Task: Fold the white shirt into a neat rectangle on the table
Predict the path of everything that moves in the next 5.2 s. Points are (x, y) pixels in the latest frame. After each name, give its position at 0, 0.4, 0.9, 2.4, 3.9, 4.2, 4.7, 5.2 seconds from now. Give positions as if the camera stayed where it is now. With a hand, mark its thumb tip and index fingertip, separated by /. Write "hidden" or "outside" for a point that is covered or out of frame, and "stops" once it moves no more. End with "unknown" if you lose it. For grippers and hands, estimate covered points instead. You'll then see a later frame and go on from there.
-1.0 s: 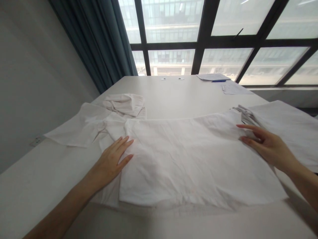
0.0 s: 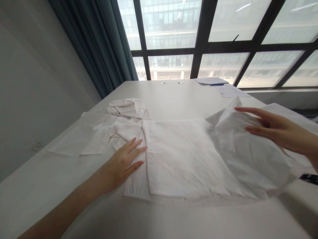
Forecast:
white shirt: (206, 156) (182, 163) (173, 159) (187, 142) (189, 140) (190, 139) (190, 140) (192, 142)
left hand: (142, 161)/(146, 148) (145, 112)/(159, 121) unknown
right hand: (243, 126)/(236, 110) (178, 128)/(164, 113) (145, 157)/(136, 142) (226, 138)/(210, 131) (223, 146)/(218, 147) (221, 157)/(213, 151) (224, 153)/(213, 149) (222, 156)/(214, 154)

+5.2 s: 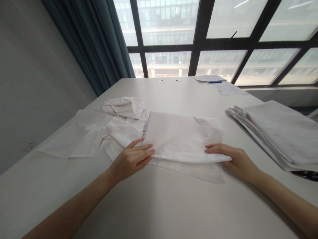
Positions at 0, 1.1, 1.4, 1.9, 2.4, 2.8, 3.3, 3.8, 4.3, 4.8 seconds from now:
left hand: (149, 157)/(157, 155) (146, 155)/(146, 155) (144, 155)/(142, 157) (144, 148)/(142, 147) (147, 157)/(152, 144) (158, 167)/(164, 160) (155, 167)/(157, 170) (159, 169)/(160, 169) (156, 174)/(155, 178) (164, 179)/(176, 176)
right hand: (215, 156)/(208, 154) (225, 165)/(209, 158) (223, 176)/(207, 173) (215, 196)/(210, 185) (227, 150)/(219, 148) (213, 159)/(207, 156) (214, 160)/(207, 159) (212, 162)/(208, 163) (218, 167)/(217, 171) (221, 173)/(220, 175)

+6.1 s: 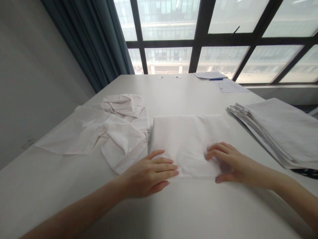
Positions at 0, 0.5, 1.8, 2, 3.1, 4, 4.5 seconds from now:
white shirt: (190, 145) (191, 144) (197, 149) (197, 149) (197, 149) (198, 150) (195, 150)
left hand: (169, 181)/(180, 175) (189, 172)/(189, 171) (193, 179)/(194, 178) (193, 179)/(192, 181) (188, 184)/(201, 166) (188, 174)/(194, 172) (185, 199)/(192, 163)
right hand: (215, 179)/(207, 162) (229, 165)/(223, 161) (229, 161)/(224, 163) (223, 170)/(213, 157) (227, 186)/(223, 187) (218, 183)/(203, 163) (219, 183)/(205, 155)

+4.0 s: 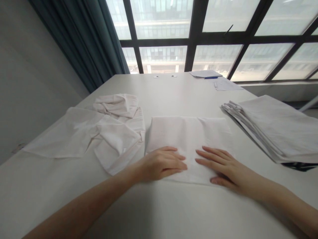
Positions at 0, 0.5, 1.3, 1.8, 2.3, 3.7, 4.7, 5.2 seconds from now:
white shirt: (191, 148) (189, 149) (187, 149) (186, 151) (187, 150) (187, 151) (190, 162) (188, 163)
left hand: (181, 173)/(187, 171) (178, 197)/(185, 161) (154, 130)/(161, 120) (150, 122)/(154, 123) (147, 119)/(154, 116) (169, 133)/(168, 120) (172, 137)/(173, 123) (173, 143)/(178, 129)
right hand: (211, 180)/(197, 161) (212, 180)/(198, 154) (170, 172)/(155, 168) (173, 177)/(156, 174) (173, 177)/(156, 174) (180, 164)/(167, 168) (203, 127)/(201, 126) (193, 130)/(189, 122)

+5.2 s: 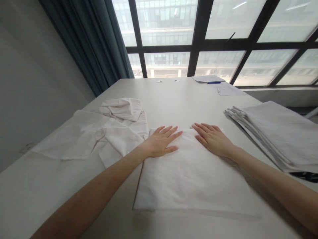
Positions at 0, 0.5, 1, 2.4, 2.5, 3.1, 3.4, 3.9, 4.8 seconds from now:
white shirt: (192, 169) (190, 168) (193, 171) (192, 169) (191, 169) (191, 172) (191, 171) (191, 171) (192, 180)
left hand: (177, 147)/(182, 133) (170, 133)/(170, 128) (175, 138)/(168, 133) (156, 117)/(165, 123) (156, 118)/(165, 126) (157, 124)/(161, 128) (152, 127)/(162, 125) (156, 129)/(160, 130) (166, 143)/(162, 141)
right hand: (196, 136)/(192, 127) (200, 136)/(197, 129) (194, 138)/(192, 132) (176, 126)/(185, 135) (176, 127)/(185, 135) (175, 129)/(185, 136) (177, 127)/(184, 135) (173, 133)/(181, 135) (168, 142)/(172, 139)

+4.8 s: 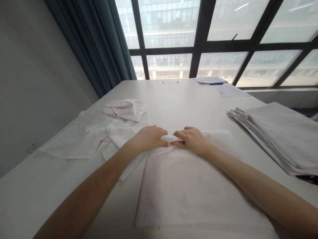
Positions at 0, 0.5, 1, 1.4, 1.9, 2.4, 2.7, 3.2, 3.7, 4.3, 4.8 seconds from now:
white shirt: (195, 181) (189, 179) (186, 182) (186, 184) (186, 181) (184, 177) (188, 163) stops
left hand: (168, 144)/(164, 141) (162, 140)/(155, 141) (170, 140)/(162, 139) (169, 142)/(159, 139) (163, 137)/(153, 139) (155, 133)/(152, 134) (150, 131)/(150, 126) (148, 127)/(150, 126) (148, 125)/(152, 127) (147, 123)/(150, 127) (148, 125)/(149, 127)
right hand: (171, 143)/(175, 139) (180, 137)/(193, 138) (178, 138)/(191, 139) (189, 136)/(204, 138) (198, 136)/(208, 138) (201, 132)/(201, 131) (207, 125)/(207, 122) (209, 123)/(208, 123) (211, 121)/(209, 122) stops

